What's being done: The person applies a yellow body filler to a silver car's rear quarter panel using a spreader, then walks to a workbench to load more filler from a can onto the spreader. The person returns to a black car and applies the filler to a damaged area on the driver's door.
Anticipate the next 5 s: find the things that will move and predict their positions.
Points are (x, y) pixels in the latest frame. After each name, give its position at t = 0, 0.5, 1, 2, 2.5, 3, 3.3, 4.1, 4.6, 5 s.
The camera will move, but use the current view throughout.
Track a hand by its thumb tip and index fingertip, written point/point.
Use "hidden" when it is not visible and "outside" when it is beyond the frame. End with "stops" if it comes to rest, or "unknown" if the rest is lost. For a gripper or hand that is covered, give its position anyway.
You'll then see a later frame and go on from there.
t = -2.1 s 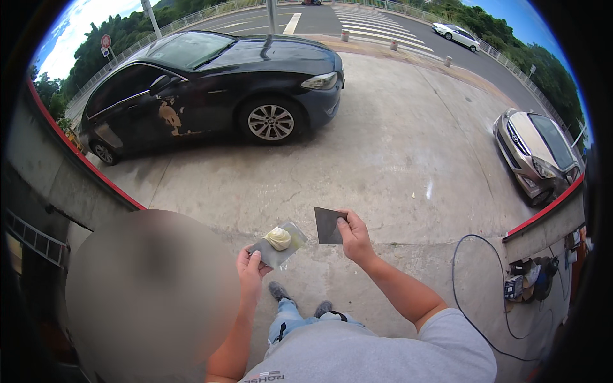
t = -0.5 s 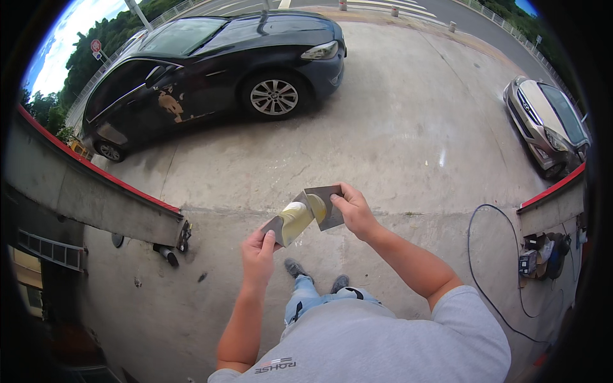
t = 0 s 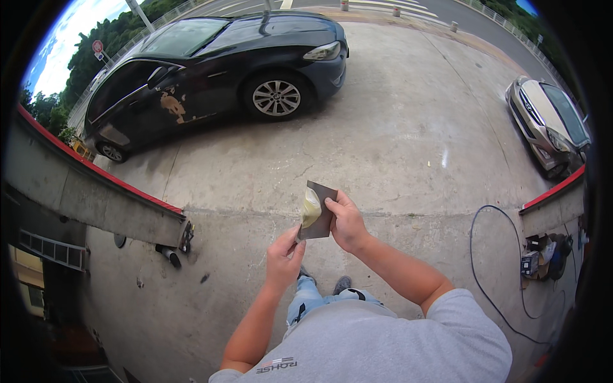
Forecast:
metal putty knife with yellow filler: (305, 218) (274, 221) (199, 178) (179, 121) (181, 105) (158, 117) (147, 122) (139, 104) (143, 95) (140, 95)
flat gray metal spreader: (319, 210) (296, 211) (209, 181) (197, 103) (190, 99) (162, 105) (143, 111) (145, 93) (146, 89) (140, 92)
left hand: (301, 243)/(299, 228) (252, 224)/(256, 221) (187, 188)/(192, 184) (169, 127)/(173, 125) (177, 108)/(178, 107) (157, 121)/(157, 119) (141, 126)/(143, 127) (134, 108)/(137, 107) (138, 99)/(141, 98) (135, 99)/(139, 97)
right hand: (328, 198)/(320, 193) (313, 205)/(299, 204) (217, 192)/(202, 189) (200, 98)/(198, 100) (191, 95)/(190, 96) (163, 99)/(161, 101) (147, 107)/(143, 109) (147, 95)/(142, 95) (146, 93)/(142, 92) (139, 96)/(136, 95)

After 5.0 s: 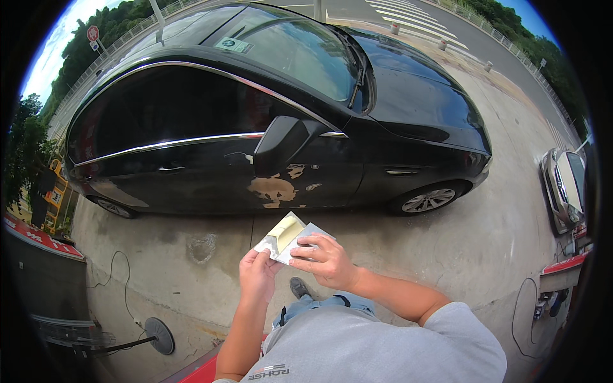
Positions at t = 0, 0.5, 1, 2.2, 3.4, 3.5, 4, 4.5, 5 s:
metal putty knife with yellow filler: (280, 237) (259, 236) (253, 232) (271, 220) (268, 239) (270, 241) (278, 251) (303, 275) (264, 241)
flat gray metal spreader: (306, 245) (308, 236) (304, 232) (286, 221) (296, 234) (292, 239) (285, 236) (291, 240) (322, 228)
left hand: (266, 249)/(274, 241) (242, 243)/(249, 236) (236, 239)/(244, 232) (265, 246)/(271, 233) (256, 246)/(260, 238) (266, 251)/(270, 241) (258, 250)/(260, 248) (292, 258)/(295, 259) (245, 242)/(252, 235)
right hand: (308, 262)/(293, 260) (314, 228)/(309, 222) (311, 222)/(306, 215) (295, 211)/(288, 206) (305, 221)/(299, 219) (299, 228)/(293, 225) (297, 239)/(288, 234) (290, 228)/(284, 232) (328, 224)/(323, 219)

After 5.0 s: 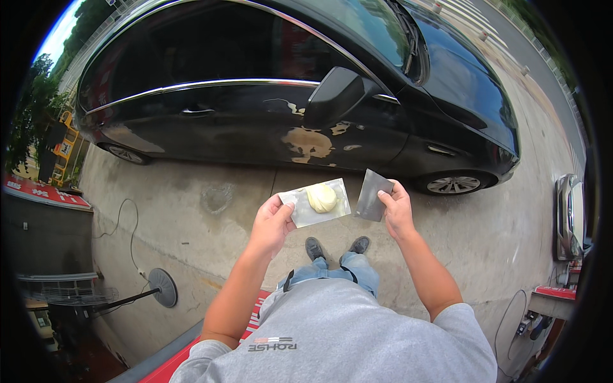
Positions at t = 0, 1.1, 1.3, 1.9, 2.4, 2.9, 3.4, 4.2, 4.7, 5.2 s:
metal putty knife with yellow filler: (315, 202) (302, 190) (299, 188) (320, 195) (326, 210) (302, 192) (270, 203) (170, 221) (158, 196) (168, 163)
flat gray metal spreader: (374, 195) (328, 214) (350, 194) (341, 201) (350, 189) (348, 175) (293, 194) (184, 190) (169, 186) (162, 147)
left hand: (293, 202)/(302, 195) (282, 196)/(291, 187) (279, 196)/(287, 187) (313, 210)/(318, 193) (305, 213)/(309, 207) (284, 204)/(290, 196) (262, 221)/(266, 208) (164, 239)/(165, 229) (160, 209)/(158, 197) (155, 170)/(158, 168)
right hand: (381, 192)/(377, 186) (336, 226)/(325, 221) (356, 193)/(350, 185) (348, 192)/(343, 186) (356, 192)/(347, 184) (359, 190)/(347, 181) (315, 210)/(297, 212) (183, 179)/(180, 182) (169, 176)/(165, 175) (170, 144)/(162, 146)

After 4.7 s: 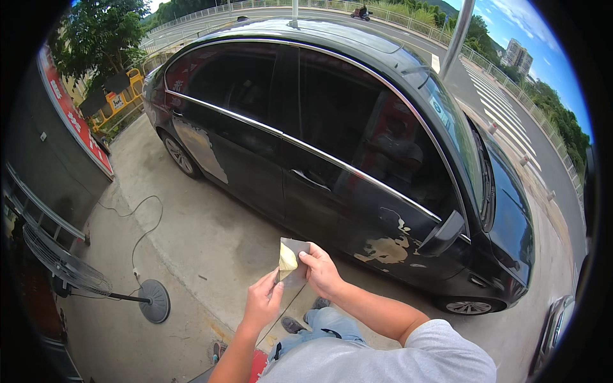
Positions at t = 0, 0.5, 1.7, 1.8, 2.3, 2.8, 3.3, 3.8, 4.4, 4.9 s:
metal putty knife with yellow filler: (283, 268) (296, 234) (338, 218) (345, 216) (365, 226) (356, 228) (324, 258) (322, 271) (327, 267) (327, 262)
flat gray metal spreader: (296, 261) (309, 221) (366, 260) (376, 263) (375, 250) (355, 250) (346, 281) (356, 281) (383, 214) (385, 210)
left hand: (281, 283)/(280, 269) (278, 234)/(280, 232) (330, 203)/(337, 206) (333, 205)/(340, 206) (351, 221)/(359, 223) (344, 220)/(350, 222) (318, 249)/(319, 251) (320, 264)/(322, 266) (321, 261)/(323, 262) (319, 256)/(322, 257)
right hand: (300, 252)/(293, 248) (321, 223)/(309, 219) (375, 260)/(375, 254) (380, 264)/(384, 257) (363, 261)/(364, 249) (350, 262)/(350, 251) (350, 284)/(353, 279) (358, 284)/(362, 279) (388, 224)/(385, 217) (387, 220)/(383, 212)

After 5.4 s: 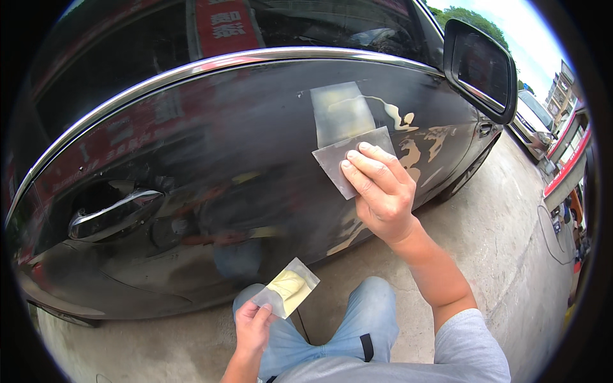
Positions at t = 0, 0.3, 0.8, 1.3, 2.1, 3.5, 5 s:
metal putty knife with yellow filler: (285, 289) (289, 266) (300, 259) (299, 300) (286, 302) (309, 276) (300, 292)
flat gray metal spreader: (352, 161) (354, 225) (339, 284) (367, 93) (376, 155) (394, 167) (374, 170)
left hand: (268, 305)/(272, 294) (262, 292)/(272, 279) (275, 282)/(284, 269) (277, 313)/(286, 304) (267, 313)/(274, 304) (282, 290)/(286, 277) (273, 299)/(278, 291)
right hand: (360, 177)/(349, 162) (366, 242)/(357, 233) (346, 300)/(337, 297) (394, 104)/(381, 90) (385, 170)/(377, 157) (401, 177)/(395, 167) (384, 181)/(374, 168)

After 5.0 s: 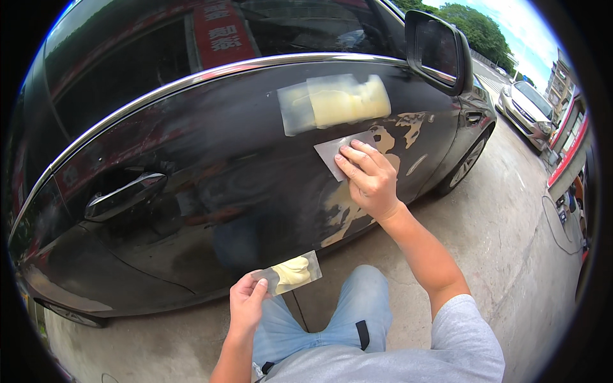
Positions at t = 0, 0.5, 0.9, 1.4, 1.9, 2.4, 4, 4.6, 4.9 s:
metal putty knife with yellow filler: (288, 274) (291, 281) (293, 277) (320, 256) (287, 269) (277, 269) (311, 275) (325, 247) (330, 238)
flat gray metal spreader: (344, 154) (373, 76) (381, 134) (344, 227) (301, 90) (316, 158) (335, 237) (384, 249) (377, 252)
left hand: (264, 280)/(268, 272) (267, 285)/(271, 279) (269, 282)/(274, 276) (293, 253)/(299, 246) (261, 274)/(265, 266) (253, 275)/(258, 268) (285, 272)/(292, 267) (300, 255)/(307, 246) (307, 249)/(314, 239)
right hand: (355, 164)/(343, 153) (392, 85)/(379, 74) (389, 145)/(379, 133) (356, 231)/(343, 224) (336, 97)/(312, 86) (325, 172)/(309, 161) (350, 242)/(339, 232) (390, 246)/(384, 237) (379, 266)/(373, 260)

